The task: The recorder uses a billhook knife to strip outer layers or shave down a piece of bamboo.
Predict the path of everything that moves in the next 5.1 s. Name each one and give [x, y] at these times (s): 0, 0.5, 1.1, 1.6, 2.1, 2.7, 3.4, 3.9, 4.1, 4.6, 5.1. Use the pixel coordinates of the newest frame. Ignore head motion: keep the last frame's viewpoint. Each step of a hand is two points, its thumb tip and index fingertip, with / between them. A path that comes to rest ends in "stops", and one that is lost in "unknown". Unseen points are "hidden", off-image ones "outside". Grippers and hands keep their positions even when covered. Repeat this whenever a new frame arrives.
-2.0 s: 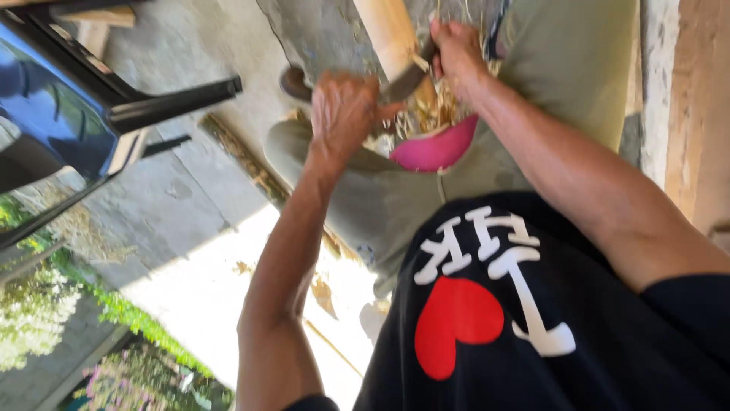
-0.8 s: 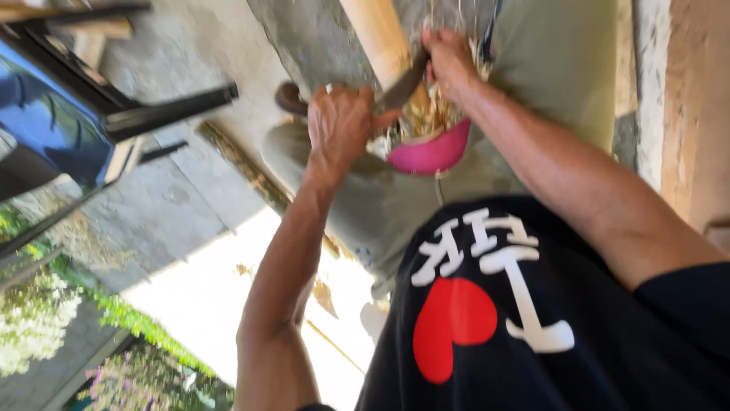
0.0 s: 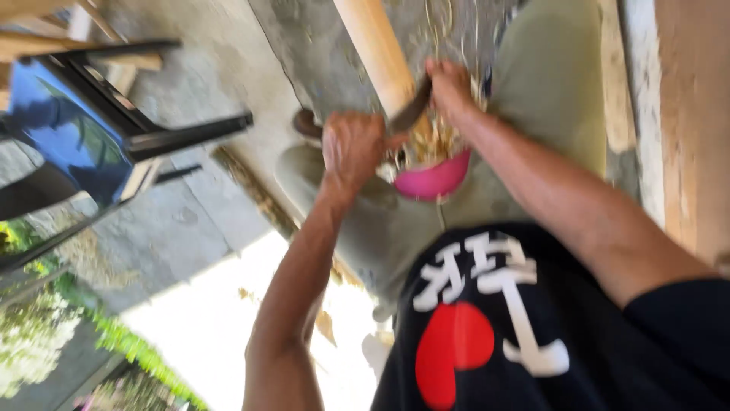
curved billhook knife: [390, 129] [391, 128] [389, 112] [393, 104] [386, 120] [388, 117] [389, 100] [384, 121] [386, 128] [385, 93] [377, 114]
left hand: [404, 137]/[369, 131] [410, 130]/[377, 122] [407, 117]/[373, 112] [410, 112]/[376, 104] [406, 127]/[374, 124] [407, 125]/[373, 122] [406, 110]/[375, 106] [401, 131]/[369, 131] [402, 133]/[369, 128] [401, 105]/[368, 100] [392, 123]/[357, 122]
right hand: [426, 51]/[422, 64] [429, 45]/[426, 63] [426, 37]/[423, 58] [430, 32]/[427, 52] [422, 49]/[418, 65] [422, 48]/[421, 67] [428, 34]/[426, 47] [418, 53]/[417, 71] [418, 57]/[418, 75] [423, 27]/[421, 42] [421, 47]/[420, 64]

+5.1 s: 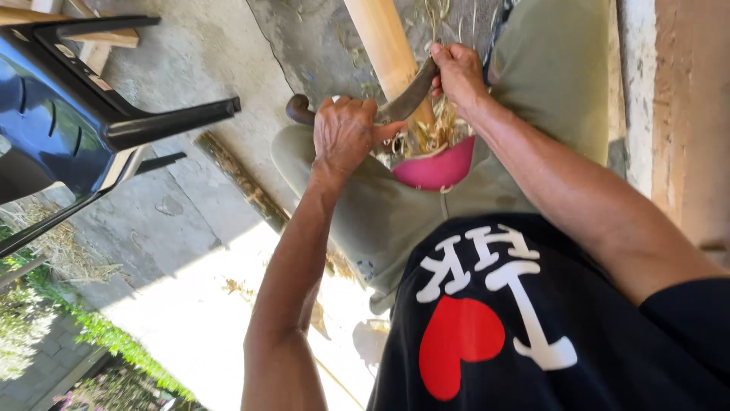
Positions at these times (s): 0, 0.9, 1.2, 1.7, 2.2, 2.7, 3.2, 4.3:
curved billhook knife: [384, 113] [391, 105] [353, 103] [374, 95] [375, 106] [376, 80] [377, 110] [380, 92]
left hand: [401, 125]/[365, 121] [407, 123]/[370, 106] [357, 111]/[373, 121] [381, 97]/[374, 118] [380, 109]/[375, 131] [382, 93]/[378, 114] [381, 116]/[380, 135] [387, 101]/[383, 124]
right hand: [433, 46]/[431, 63] [456, 24]/[448, 41] outside/[454, 8] [426, 20]/[427, 26] [419, 37]/[422, 40] [424, 12]/[427, 17] [419, 42]/[425, 45] [425, 21]/[429, 28]

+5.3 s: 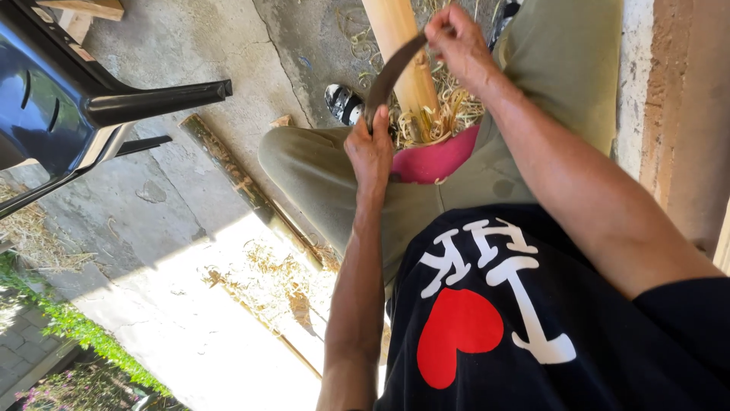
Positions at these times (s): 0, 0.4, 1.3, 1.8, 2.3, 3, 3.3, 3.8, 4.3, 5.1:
curved billhook knife: [376, 99] [373, 93] [374, 108] [380, 106] [392, 88] [384, 110] [328, 97] [380, 117] [381, 111] [386, 113]
left hand: [382, 108]/[381, 130] [381, 102]/[377, 120] [380, 117]/[378, 136] [388, 115]/[383, 136] [398, 101]/[388, 123] [391, 120]/[386, 140] [352, 113]/[362, 116] [404, 123]/[365, 134] [405, 131]/[366, 121] [409, 130]/[373, 121]
right hand: [426, 23]/[431, 27] [424, 17]/[430, 21] [425, 39]/[430, 42] [434, 41]/[438, 44] [434, 17]/[438, 23] [432, 43]/[436, 50] [456, 20]/[450, 34] [449, 37]/[438, 70] [428, 52]/[428, 65] [429, 51]/[429, 64]

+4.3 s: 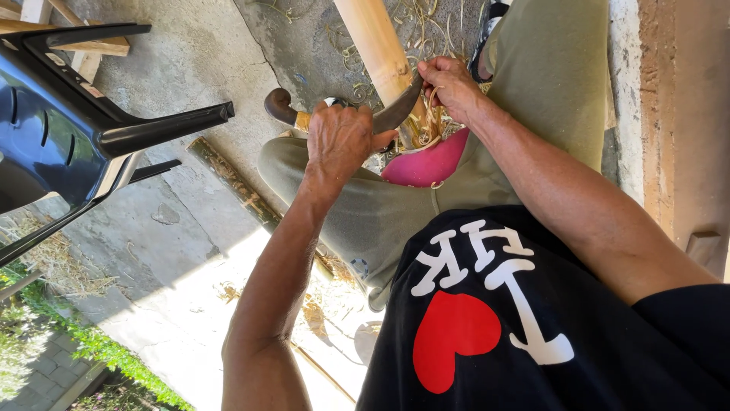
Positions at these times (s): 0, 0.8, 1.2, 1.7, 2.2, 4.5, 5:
curved billhook knife: [376, 121] [381, 122] [383, 119] [384, 113] [384, 100] [254, 209] [252, 214]
left hand: [397, 137]/[360, 129] [401, 136]/[366, 129] [404, 132]/[370, 128] [403, 132]/[369, 126] [403, 118]/[369, 112] [257, 203]/[267, 200] [263, 216]/[285, 222]
right hand: [420, 64]/[422, 76] [422, 62]/[422, 75] [426, 59]/[425, 70] [425, 47]/[422, 58] [428, 36]/[425, 47] unknown

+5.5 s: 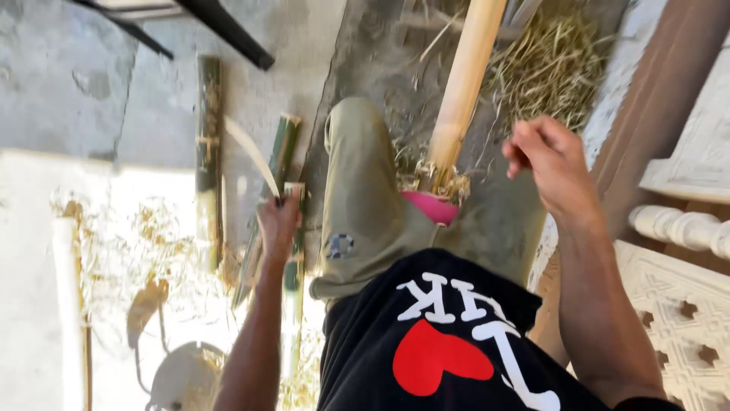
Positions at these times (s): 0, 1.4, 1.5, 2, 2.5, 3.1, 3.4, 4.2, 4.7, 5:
curved billhook knife: [270, 183] hidden hidden [302, 323] [316, 376] hidden hidden [267, 311] [277, 260] [282, 297]
pink cushion: [431, 207] [405, 221] [411, 246] [336, 295] [356, 357] [340, 376] [342, 359] [278, 290] [286, 244] [285, 274]
long shaved bamboo pole: [465, 80] [441, 114] [462, 128] [449, 112] [443, 111] [456, 95] [432, 108] stops
low dark wooden stool: hidden hidden hidden [276, 202] [276, 202] [276, 202] [276, 202] [394, 204] [422, 222] [411, 185]
left hand: [295, 199]/[291, 205] [343, 309]/[346, 305] [343, 301]/[345, 297] [328, 314]/[325, 320] [352, 380]/[348, 392] [369, 395]/[364, 385] [368, 384]/[369, 382] [297, 319]/[296, 327] [304, 270]/[302, 282] [301, 303]/[299, 317]
right hand: [518, 135]/[515, 148] [415, 104]/[436, 98] [416, 114]/[441, 109] [428, 99]/[452, 100] [427, 99]/[440, 101] [416, 104]/[446, 95] [425, 136]/[429, 135] [427, 218]/[423, 214] [432, 248]/[422, 232] [414, 207]/[409, 206]

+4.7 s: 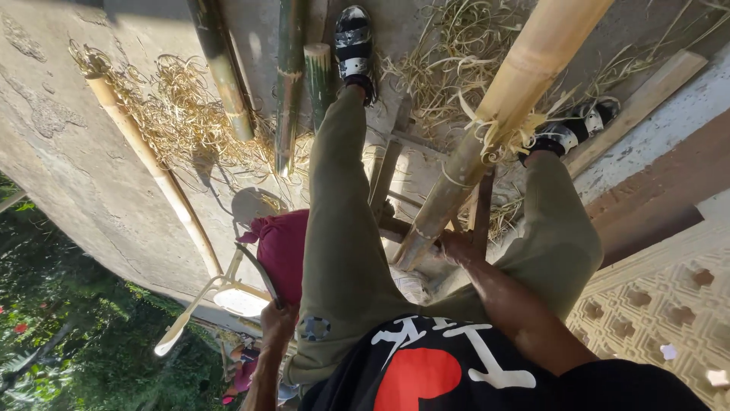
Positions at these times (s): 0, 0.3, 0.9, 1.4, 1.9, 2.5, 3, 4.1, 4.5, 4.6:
curved billhook knife: [270, 285] [283, 291] [299, 324] [288, 303] [292, 307] hidden hidden [445, 171] [453, 201] [458, 202]
pink cushion: [281, 253] [287, 256] [304, 288] [287, 265] [295, 272] [338, 241] [428, 229] [439, 279] stops
long shaved bamboo pole: [519, 86] [519, 86] [519, 86] [519, 86] [519, 86] [519, 86] [519, 86] [525, 51] [520, 35] [519, 35]
low dark wooden stool: [433, 237] [425, 226] [414, 238] [425, 209] [423, 204] [434, 204] stops
left hand: [297, 300]/[296, 309] [301, 301]/[300, 308] [328, 332]/[328, 330] [313, 318]/[311, 316] [317, 318]/[316, 316] [358, 340]/[359, 340] [340, 287]/[335, 292] [474, 196]/[449, 181] [463, 229]/[443, 215] [464, 228]/[445, 214]
right hand: [439, 259]/[436, 231] [427, 231]/[426, 202] [410, 205]/[421, 187] [430, 230]/[422, 217] [422, 233]/[417, 208] [429, 235]/[423, 219] [432, 246]/[437, 221] [459, 159]/[502, 144] [449, 145]/[498, 139] [448, 142]/[497, 137]

